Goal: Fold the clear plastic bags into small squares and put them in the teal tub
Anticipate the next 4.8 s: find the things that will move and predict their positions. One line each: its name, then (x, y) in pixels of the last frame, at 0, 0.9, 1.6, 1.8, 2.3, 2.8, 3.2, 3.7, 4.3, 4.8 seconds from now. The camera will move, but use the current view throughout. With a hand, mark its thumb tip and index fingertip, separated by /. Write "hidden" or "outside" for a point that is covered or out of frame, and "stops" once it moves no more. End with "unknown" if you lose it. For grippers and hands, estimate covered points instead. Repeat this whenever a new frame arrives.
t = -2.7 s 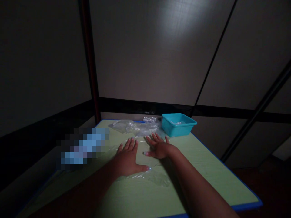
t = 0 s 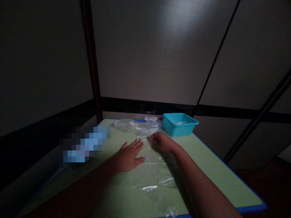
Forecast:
clear plastic bag: (146, 167) (140, 160) (141, 158) (144, 161) (149, 161) (149, 160) (150, 160) (149, 161) (147, 164) (146, 167)
left hand: (145, 159)/(146, 144) (123, 125)/(131, 131) (120, 123)/(129, 131) (142, 138)/(142, 144) (148, 160)/(142, 148) (148, 162)/(140, 149) (149, 159)/(141, 152) (143, 154)/(143, 143) stops
right hand: (157, 141)/(150, 141) (150, 142)/(148, 138) (153, 138)/(150, 137) (149, 141)/(145, 140) (150, 136)/(147, 135) (151, 131)/(150, 137) (148, 136)/(149, 146) (146, 141)/(148, 150) (145, 140)/(142, 134) (144, 153)/(140, 139)

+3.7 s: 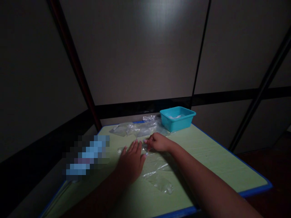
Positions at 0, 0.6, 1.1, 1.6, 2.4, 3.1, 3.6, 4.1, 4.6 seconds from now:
left hand: (143, 155)/(142, 144) (144, 155)/(141, 146) (143, 153)/(141, 144) (137, 146)/(131, 138) (142, 150)/(135, 141) (154, 162)/(155, 145) (153, 163)/(151, 162) (156, 174)/(153, 151) (158, 177)/(156, 158)
right hand: (144, 142)/(148, 150) (143, 140)/(140, 136) (144, 153)/(139, 140) (144, 146)/(143, 137) (144, 149)/(142, 138) (145, 153)/(140, 141) (147, 144)/(143, 137) (148, 151)/(140, 144) (137, 152)/(133, 151)

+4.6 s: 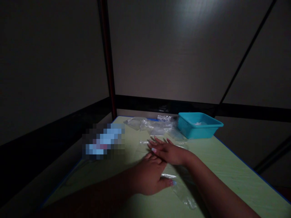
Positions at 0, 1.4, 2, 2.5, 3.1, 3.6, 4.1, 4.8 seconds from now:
left hand: (174, 184)/(172, 162) (173, 177)/(167, 162) (171, 173)/(166, 159) (169, 171)/(159, 153) (170, 173)/(159, 154) (171, 174)/(160, 151) (170, 172)/(159, 151) (171, 176)/(159, 154)
right hand: (154, 150)/(147, 147) (148, 155)/(144, 146) (151, 149)/(147, 141) (166, 147)/(157, 136) (152, 145)/(147, 144) (150, 146)/(144, 144) (151, 144)/(147, 138) (156, 145)/(151, 142)

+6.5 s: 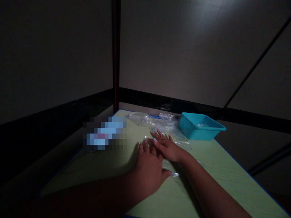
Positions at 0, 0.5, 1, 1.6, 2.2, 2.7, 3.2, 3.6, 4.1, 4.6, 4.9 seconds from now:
clear plastic bag: (169, 164) (169, 165) (169, 163) (170, 163) (168, 165) (167, 165) (166, 164) (166, 164) (164, 161) (167, 157) (168, 157)
left hand: (173, 171)/(162, 149) (175, 173)/(163, 149) (169, 162)/(158, 142) (166, 159)/(155, 140) (162, 155)/(154, 142) (159, 156)/(151, 141) (161, 149)/(158, 136) (167, 152)/(164, 140) (162, 150)/(154, 138) (159, 148)/(160, 140) (160, 151)/(160, 141)
right hand: (154, 141)/(148, 139) (153, 142)/(148, 139) (153, 143)/(149, 138) (154, 142)/(149, 137) (153, 143)/(150, 136) (157, 148)/(163, 138) (160, 150)/(166, 138) (160, 154)/(166, 139) (159, 153)/(166, 137) (172, 138)/(170, 129) (169, 149)/(170, 132)

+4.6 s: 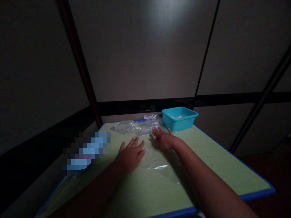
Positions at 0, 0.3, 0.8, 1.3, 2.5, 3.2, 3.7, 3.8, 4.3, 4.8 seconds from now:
right hand: (154, 137)/(152, 129) (155, 148)/(154, 132) (162, 153)/(156, 133) (147, 150)/(144, 137) (156, 141)/(156, 139) (158, 140)/(159, 136) (157, 141)/(159, 138) (158, 140)/(159, 138) (161, 139)/(161, 138) (167, 135)/(166, 134)

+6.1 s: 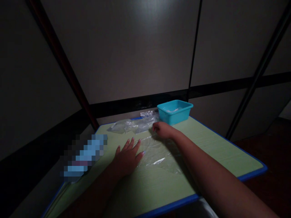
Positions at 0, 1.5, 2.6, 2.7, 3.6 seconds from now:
right hand: (158, 131)/(154, 132) (161, 132)/(159, 129) stops

